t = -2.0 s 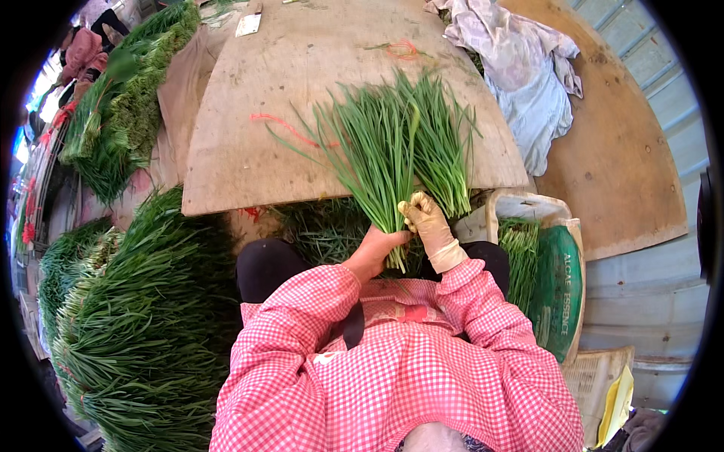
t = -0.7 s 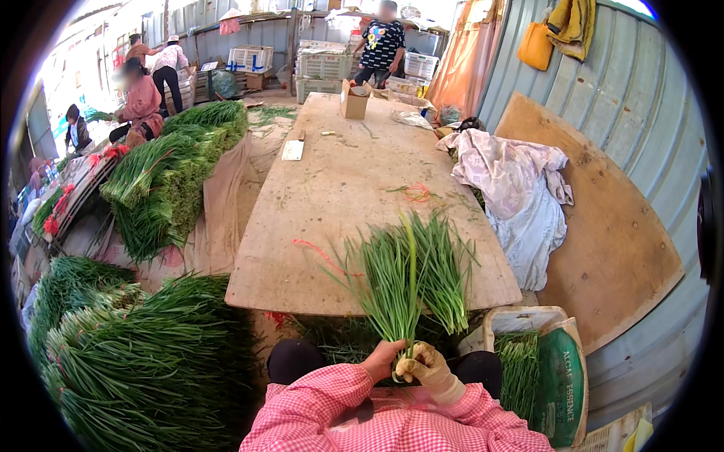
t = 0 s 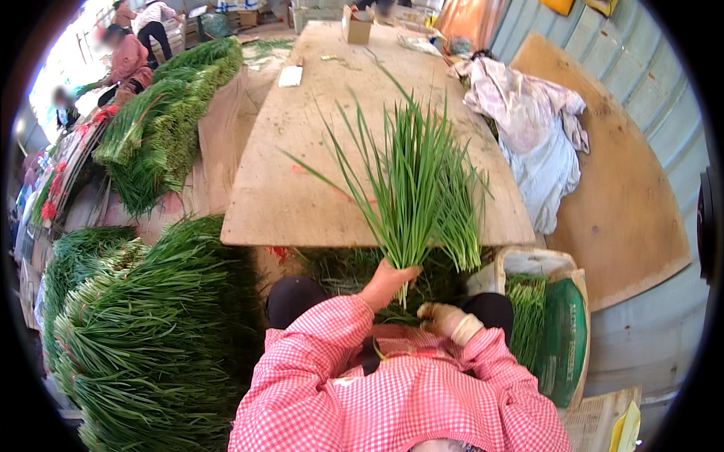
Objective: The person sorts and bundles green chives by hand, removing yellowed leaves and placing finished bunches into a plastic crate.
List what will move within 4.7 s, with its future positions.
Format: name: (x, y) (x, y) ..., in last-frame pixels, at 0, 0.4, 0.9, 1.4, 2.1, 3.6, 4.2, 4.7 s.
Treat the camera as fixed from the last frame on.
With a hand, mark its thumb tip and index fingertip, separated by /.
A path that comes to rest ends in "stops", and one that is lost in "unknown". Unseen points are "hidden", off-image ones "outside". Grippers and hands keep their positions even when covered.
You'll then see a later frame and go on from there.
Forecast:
bunch of green chives: (405, 203) (416, 210) (416, 215) (428, 223) (423, 212) (373, 227) (365, 213) (374, 215)
left hand: (419, 268)/(416, 263) (425, 272)/(424, 263) (422, 273)/(423, 266) (425, 284)/(424, 277) (419, 275)/(418, 258) (391, 237)/(395, 223) (393, 237)/(397, 233) (394, 236)/(403, 237)
right hand: (422, 326)/(421, 316) (424, 262)/(417, 248) (439, 246)/(439, 237) (522, 200)/(513, 204) (399, 278)/(405, 254) (423, 303)/(406, 320) (434, 256)/(410, 257) (406, 285)/(401, 291)

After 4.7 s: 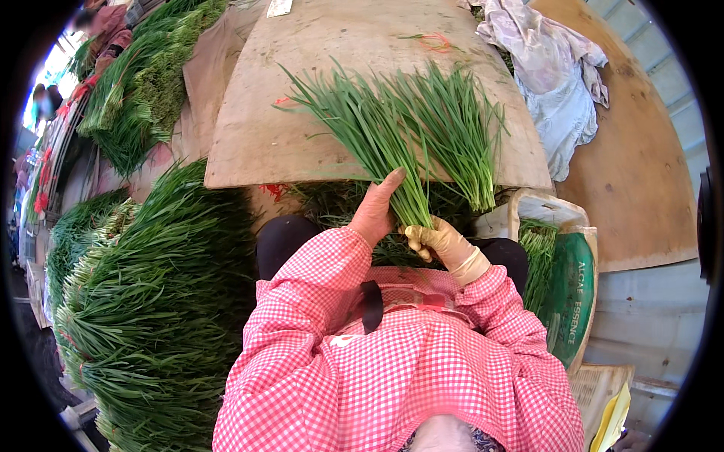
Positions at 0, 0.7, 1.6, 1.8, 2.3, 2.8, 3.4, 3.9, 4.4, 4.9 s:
bunch of green chives: (376, 145) (393, 146) (369, 144) (373, 140) (381, 140) (388, 137) (452, 154) (519, 127) (374, 78) (332, 106)
left hand: (399, 170)/(409, 170) (412, 186)/(420, 183) (397, 171)/(401, 173) (397, 172)/(404, 175) (401, 177)/(406, 179) (413, 190)/(409, 179) (422, 230)/(411, 181) (448, 162)/(438, 93) (405, 120)/(388, 99) (353, 107)/(356, 102)
right hand: (412, 227)/(406, 233) (412, 231)/(406, 251) (407, 250)/(404, 257) (430, 236)/(425, 236) (416, 234)/(405, 252) (430, 248)/(433, 228) (415, 202)/(413, 193) (444, 142)/(456, 117) (380, 117)/(390, 95) (418, 197)/(421, 204)

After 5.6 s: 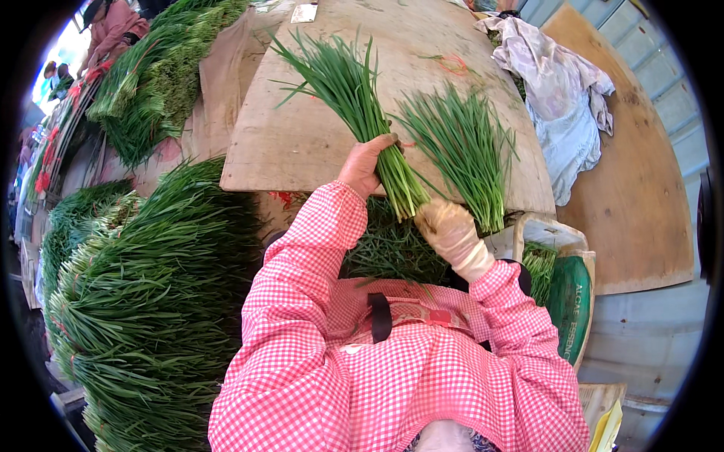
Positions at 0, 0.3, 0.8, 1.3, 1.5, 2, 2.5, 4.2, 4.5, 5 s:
bunch of green chives: (365, 119) (373, 122) (377, 94) (353, 114) (349, 123) (345, 128) (345, 128) (349, 108) (370, 111) (381, 123)
red tie string: (405, 144) (405, 144) (405, 144) (405, 144) (405, 144) (313, 133) (314, 136) (390, 136) stops
single chive leaf: hidden hidden hidden hidden hidden hidden hidden (408, 227) (438, 222) (432, 223)
left hand: (392, 135)/(396, 138) (398, 142)/(400, 143) (395, 112)/(393, 110) (355, 144)/(326, 110) (353, 145)/(324, 110) (286, 139)/(284, 123) (290, 143)/(289, 140) (357, 152)/(358, 125) (368, 149)/(365, 123) (454, 216)/(456, 229)
right hand: (423, 220)/(425, 217) (446, 230)/(448, 224) (372, 168)/(376, 173) (336, 160)/(331, 185) (345, 172)/(360, 201) (401, 154)/(405, 146) (408, 155)/(412, 152) (421, 250)/(425, 254) (444, 246)/(443, 252) (446, 252)/(438, 257)

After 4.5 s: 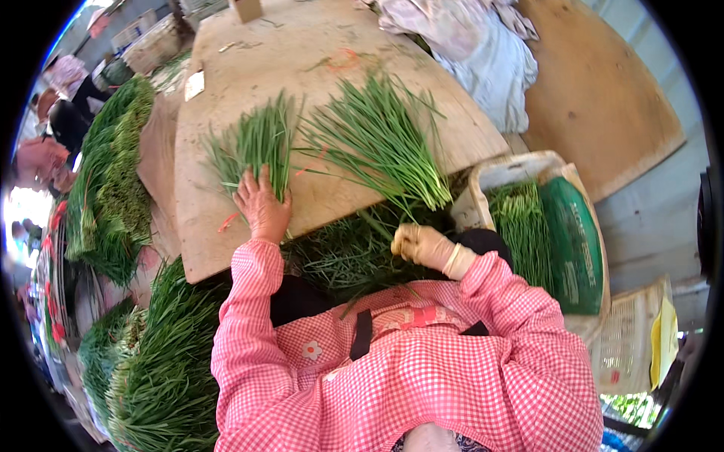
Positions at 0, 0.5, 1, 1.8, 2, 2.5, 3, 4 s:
single chive leaf: (379, 226) (365, 235) (359, 242) (403, 252) (448, 246) (442, 219) hidden hidden
left hand: (284, 192)/(269, 171) (393, 212)/(403, 221) (406, 204)/(408, 213) (394, 206)/(401, 208) (398, 213)/(409, 212) (398, 205)/(407, 206) stops
right hand: (394, 246)/(399, 251) (390, 257)/(388, 263) (388, 270)/(386, 273) (423, 266)/(421, 275) (465, 190)/(457, 200) (464, 245)/(447, 256) (423, 184)/(429, 169) (454, 161)/(448, 159)

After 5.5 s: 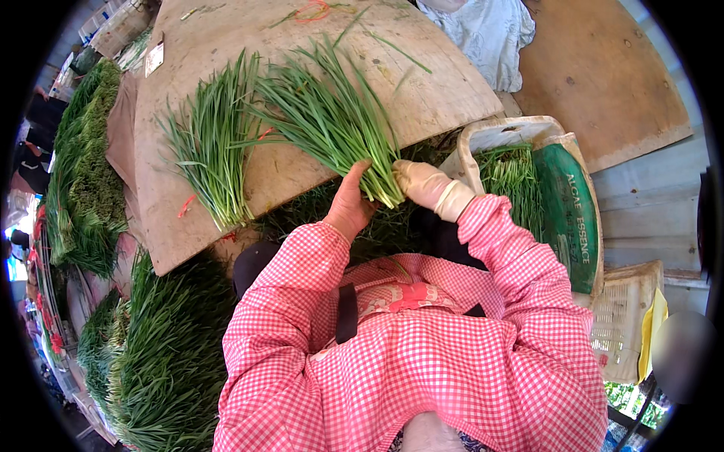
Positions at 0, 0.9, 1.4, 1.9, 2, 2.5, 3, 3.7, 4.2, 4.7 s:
bunch of green chives: (339, 127) (335, 130) (334, 130) (336, 129) (340, 128) (335, 127) (336, 127) (351, 131) (384, 167) (342, 181)
left hand: (368, 162)/(374, 165) (359, 173)/(375, 170) (356, 176)/(373, 173) (356, 174)/(377, 168) (357, 174)/(377, 170) (368, 175)/(374, 173) (366, 174)/(372, 176) (379, 191)/(377, 181) (370, 247)/(372, 223) (349, 275)/(348, 251)
right hand: (395, 173)/(395, 169) (377, 165)/(375, 148) (365, 154)/(365, 150) (432, 135)/(430, 136) (405, 168)/(405, 171) (373, 196)/(380, 192) (407, 189)/(420, 183) (385, 230)/(392, 222) (422, 140)/(430, 107) (485, 121)/(489, 113)

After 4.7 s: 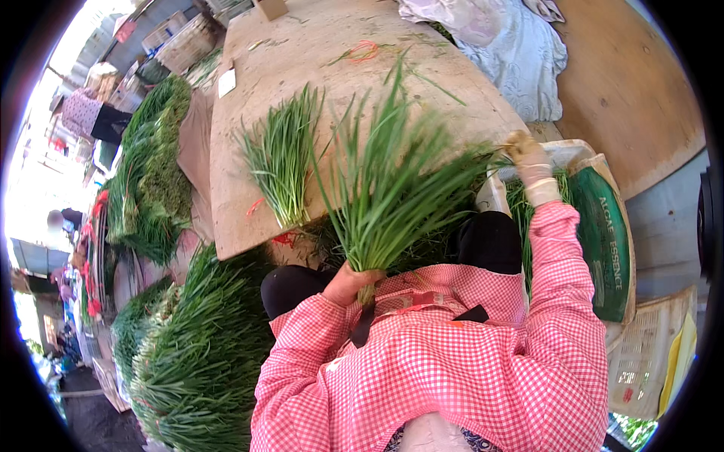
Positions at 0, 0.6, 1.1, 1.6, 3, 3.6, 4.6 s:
bunch of green chives: (382, 198) (346, 173) (422, 163) (406, 174) (351, 110) (277, 178) (278, 187)
left hand: (381, 274)/(383, 255) (370, 243)/(362, 228) (391, 242)/(377, 202) (364, 248)/(356, 224) (377, 158)/(357, 123) (302, 172)/(300, 156) (292, 180)/(295, 163)
right hand: (507, 146)/(510, 139) (389, 267)/(377, 234) (391, 211)/(384, 203) (406, 212)/(385, 214) (353, 159)/(351, 130) (375, 164)/(370, 155) (369, 239)/(384, 236)

